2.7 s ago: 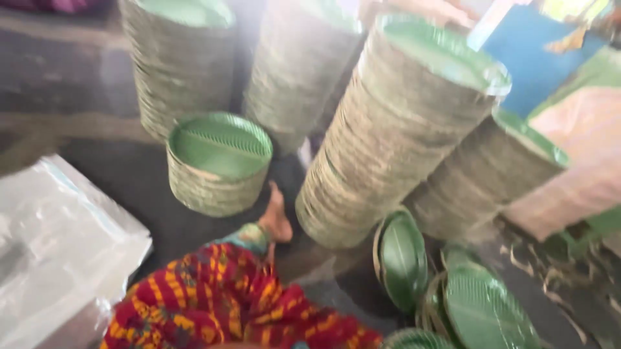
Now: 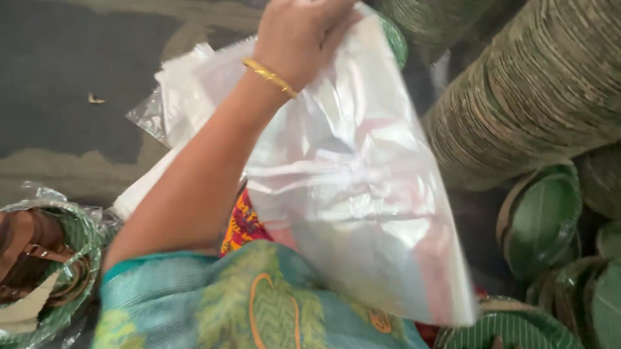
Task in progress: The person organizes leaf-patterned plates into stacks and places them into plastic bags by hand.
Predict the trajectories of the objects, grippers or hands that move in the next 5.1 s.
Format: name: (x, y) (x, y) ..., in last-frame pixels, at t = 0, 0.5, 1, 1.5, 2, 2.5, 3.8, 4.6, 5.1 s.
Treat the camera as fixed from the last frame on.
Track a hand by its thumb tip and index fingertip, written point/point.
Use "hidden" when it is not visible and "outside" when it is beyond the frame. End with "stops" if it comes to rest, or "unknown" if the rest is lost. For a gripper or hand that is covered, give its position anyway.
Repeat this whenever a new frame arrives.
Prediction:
bundle of clear plastic bags: (354, 179) (354, 190) (359, 186) (357, 184) (369, 193) stops
clear plastic bag: hidden hidden hidden hidden (394, 213) (393, 206) (420, 188) (441, 232) (443, 227)
left hand: (351, 21)/(351, 8) (336, 200)/(343, 181) (359, 240)/(351, 218) (356, 220)/(354, 218) (395, 207)/(397, 201) (365, 184)/(363, 178) (451, 105)/(443, 107) (427, 197)/(417, 191) (429, 198)/(422, 196)

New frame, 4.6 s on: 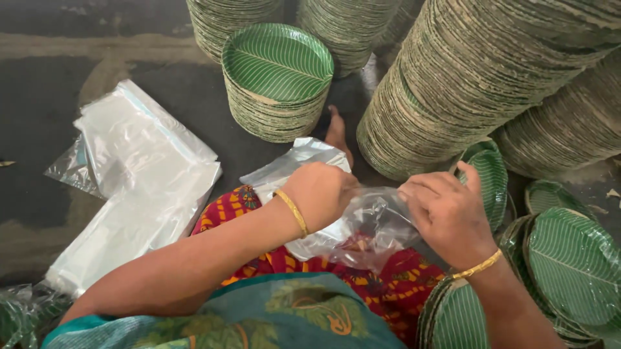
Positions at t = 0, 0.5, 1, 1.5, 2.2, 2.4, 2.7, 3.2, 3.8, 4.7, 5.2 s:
clear plastic bag: (374, 228) (375, 223) (341, 200) (384, 197) (447, 261) (461, 273) (425, 276) (410, 320) outside hidden hidden
stack of green leaf-patterned plates: (466, 315) (466, 315) (466, 315) (466, 315) (466, 315) outside (471, 293) (397, 328) hidden hidden hidden
left hand: (355, 198)/(345, 195) (358, 199)/(352, 198) (325, 98)/(319, 117) (322, 186)/(334, 181) (404, 327)/(429, 338) (391, 310)/(413, 313) (338, 290)/(359, 283) (330, 272)/(331, 259) (317, 186)/(324, 177) (349, 268)/(355, 265) unknown
right hand: (406, 199)/(404, 193) (420, 174)/(426, 161) (358, 278)/(356, 278) (433, 168)/(442, 173) (549, 320)/(537, 311) (555, 346)/(557, 345) outside outside/(514, 288) outside (553, 276)/(571, 263) outside

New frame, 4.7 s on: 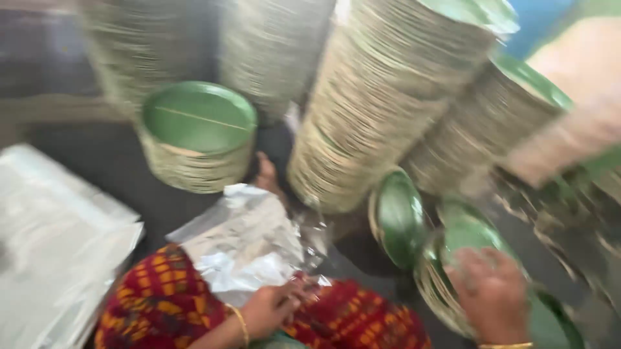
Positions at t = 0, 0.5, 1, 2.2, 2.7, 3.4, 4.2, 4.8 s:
stack of green leaf-patterned plates: hidden outside outside (235, 260) (229, 256) (229, 256) (261, 252) (359, 234)
bunch of green leaf-patterned plates: hidden hidden hidden outside (310, 231) (330, 277) (148, 295) (156, 253)
right hand: (456, 271)/(466, 257) (420, 25)/(422, 27) (451, 2)/(458, 19) (432, 7)/(439, 19) (321, 263)/(321, 256) (368, 295)/(361, 289) (272, 309)/(256, 297) (382, 261)/(379, 253)

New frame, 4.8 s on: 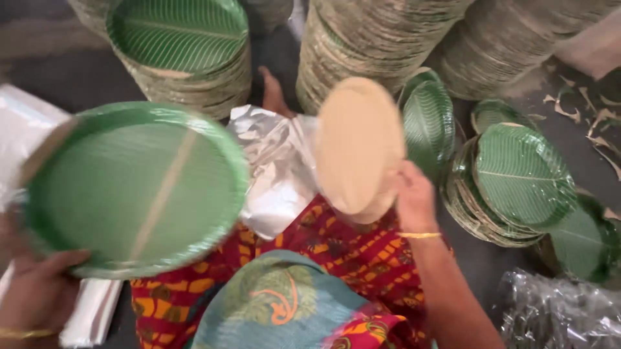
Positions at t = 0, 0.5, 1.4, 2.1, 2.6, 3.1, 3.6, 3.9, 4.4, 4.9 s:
stack of green leaf-patterned plates: (359, 147) (286, 200) (192, 173) (221, 189) (219, 189) (211, 188) (212, 177) (300, 166) (439, 251) (442, 247)
left hand: (70, 257)/(39, 215) (237, 197)/(222, 179) (130, 218)/(103, 207) (174, 225)/(151, 212) (172, 222)/(151, 207) (179, 222)/(137, 191) (180, 206)/(144, 186) (239, 174)/(238, 150) (368, 253)/(367, 250) (307, 136)/(306, 134)
right hand: (384, 173)/(380, 165) (312, 259)/(303, 249) (358, 144)/(360, 131) outside outside unknown

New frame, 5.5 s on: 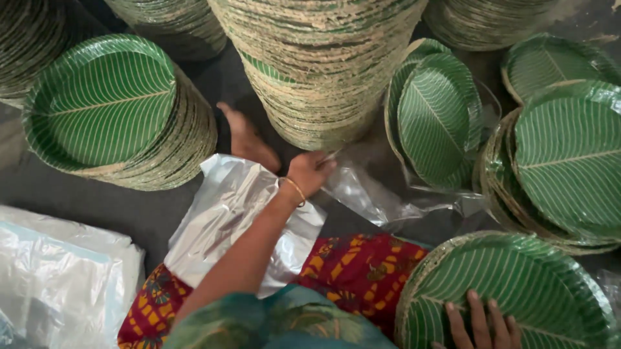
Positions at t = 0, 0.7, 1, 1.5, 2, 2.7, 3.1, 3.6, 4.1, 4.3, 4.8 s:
clear plastic bag: (374, 194) (253, 224) (250, 260) (219, 226) (199, 286) (170, 279) (180, 281) outside outside outside outside
left hand: (330, 168)/(325, 161) (154, 267)/(156, 270) (158, 243)/(152, 238) (253, 338)/(265, 319) (221, 342)/(221, 335) (251, 302)/(248, 260) (267, 300)/(266, 293) outside outside outside (228, 335)/(227, 328)
right hand: (439, 335)/(449, 305) (440, 306)/(445, 272) (446, 294)/(453, 266) (431, 299)/(441, 271) (423, 304)/(430, 274) (420, 305)/(426, 278) (436, 307)/(442, 285) (286, 348)/(281, 341) outside (261, 348)/(251, 344) outside

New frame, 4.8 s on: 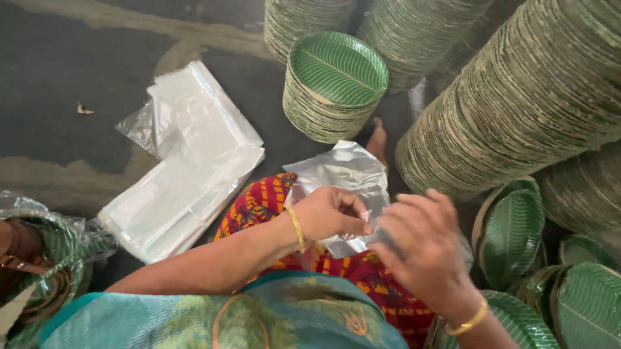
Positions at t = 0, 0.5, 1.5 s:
clear plastic bag: (364, 228) (348, 189) (500, 265)
stack of green leaf-patterned plates: (495, 325) (495, 325) outside
left hand: (367, 230)/(366, 227) (361, 118)/(353, 115) (397, 324)/(420, 332)
right hand: (378, 236)/(388, 217) (351, 270)/(354, 261) outside

